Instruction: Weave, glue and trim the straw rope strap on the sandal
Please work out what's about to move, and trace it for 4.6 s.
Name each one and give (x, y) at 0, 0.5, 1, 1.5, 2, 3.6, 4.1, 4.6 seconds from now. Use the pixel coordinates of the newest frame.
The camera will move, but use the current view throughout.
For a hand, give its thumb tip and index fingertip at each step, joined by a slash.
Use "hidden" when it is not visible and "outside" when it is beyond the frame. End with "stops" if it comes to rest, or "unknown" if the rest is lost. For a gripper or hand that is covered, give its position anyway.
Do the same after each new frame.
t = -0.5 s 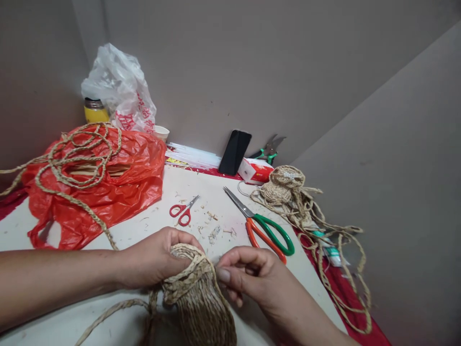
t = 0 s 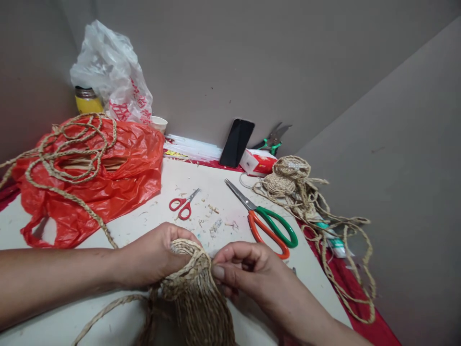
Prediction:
plain woven straw sandal: (197, 293) (200, 287) (195, 291) (192, 272) (186, 242) (182, 251) (174, 241) (196, 285)
left hand: (205, 263)/(200, 265) (205, 258)/(199, 256) (200, 268)/(199, 264) (197, 230)/(200, 235) (205, 238)/(212, 232) (205, 252)/(213, 253) (201, 247)/(196, 231) (205, 285)/(210, 242)
right hand: (211, 269)/(215, 272) (224, 265)/(230, 268) (207, 266)/(212, 269) (213, 284)/(218, 274) (203, 256)/(201, 255) (206, 253)/(205, 255) unknown

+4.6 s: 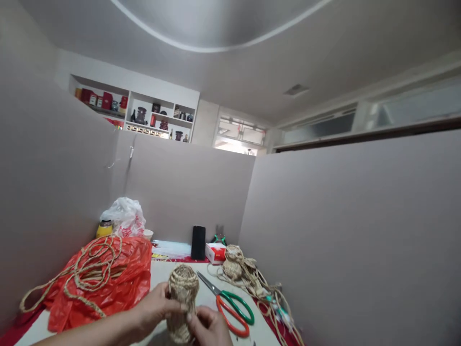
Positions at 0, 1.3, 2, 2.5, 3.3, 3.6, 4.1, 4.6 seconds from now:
plain woven straw sandal: (181, 302) (240, 325) (227, 319) (225, 324) (198, 330) (194, 330) stops
left hand: (185, 310)/(187, 298) (231, 307)/(218, 311) (220, 308)/(212, 296) (220, 310)/(218, 279) (188, 274)/(184, 270) (197, 278)/(194, 278) (211, 298)/(209, 296) (203, 292)/(206, 283)
right hand: (188, 309)/(190, 325) (237, 334)/outside (233, 331)/(236, 343) (220, 310)/(212, 297) (201, 303)/(199, 293) (210, 286)/(215, 299) (217, 318)/(212, 315) (217, 314)/(213, 320)

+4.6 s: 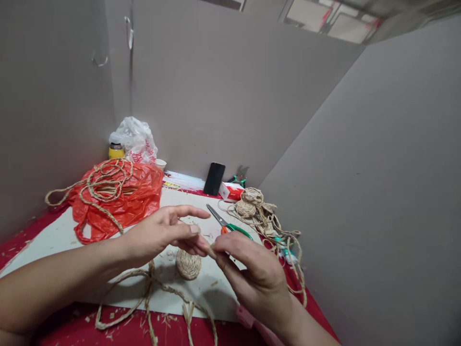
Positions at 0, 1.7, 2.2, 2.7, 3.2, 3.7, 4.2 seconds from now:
left hand: (204, 231)/(210, 219) (195, 221)/(189, 232) (221, 273)/(206, 288) (193, 211)/(193, 232) (204, 239)/(207, 246) (165, 175)/(156, 189) (167, 187)/(167, 185)
right hand: (218, 254)/(211, 261) (250, 262)/(250, 274) unknown

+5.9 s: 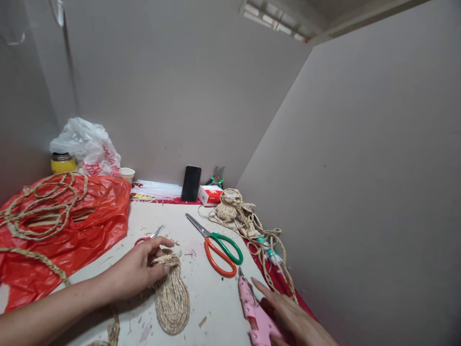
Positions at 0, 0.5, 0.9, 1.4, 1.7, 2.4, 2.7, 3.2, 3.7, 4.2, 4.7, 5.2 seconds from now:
plain woven straw sandal: (171, 293) (170, 288) (170, 289) (168, 288) (166, 295) (159, 314) (159, 314) (159, 313) (159, 310) (164, 287) (165, 282) (151, 290)
woven straw sandal with white beads: (228, 206) (228, 206) (225, 206) (219, 201) (192, 238) (181, 272) (181, 274) (182, 273) (181, 269) (237, 199) (231, 192) (203, 212)

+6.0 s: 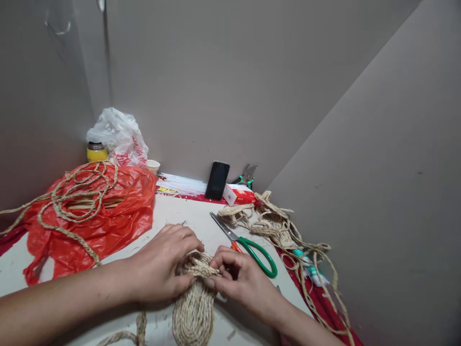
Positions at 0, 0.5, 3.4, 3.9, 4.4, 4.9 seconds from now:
plain woven straw sandal: (194, 300) (183, 313) hidden hidden outside outside
paper cup of beads: (152, 166) (152, 166) (191, 241) (203, 246) stops
left hand: (190, 276)/(201, 260) (186, 277)/(193, 276) (188, 259)/(190, 260) (199, 265)/(198, 264) (201, 288)/(215, 271) outside/(221, 328)
right hand: (205, 282)/(214, 277) (204, 290)/(216, 291) unknown

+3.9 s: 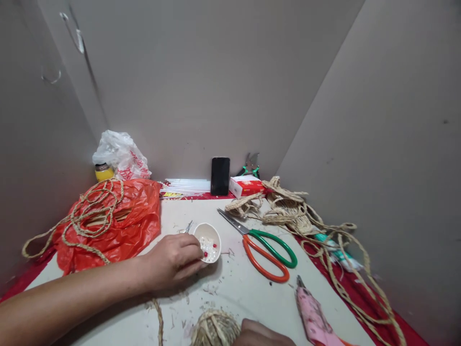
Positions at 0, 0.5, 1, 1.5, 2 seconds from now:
plain woven straw sandal: hidden (208, 344) outside outside outside
left hand: (203, 263)/(204, 263) (203, 284)/(214, 267) outside/(225, 321) outside/(219, 315) outside/(221, 315)

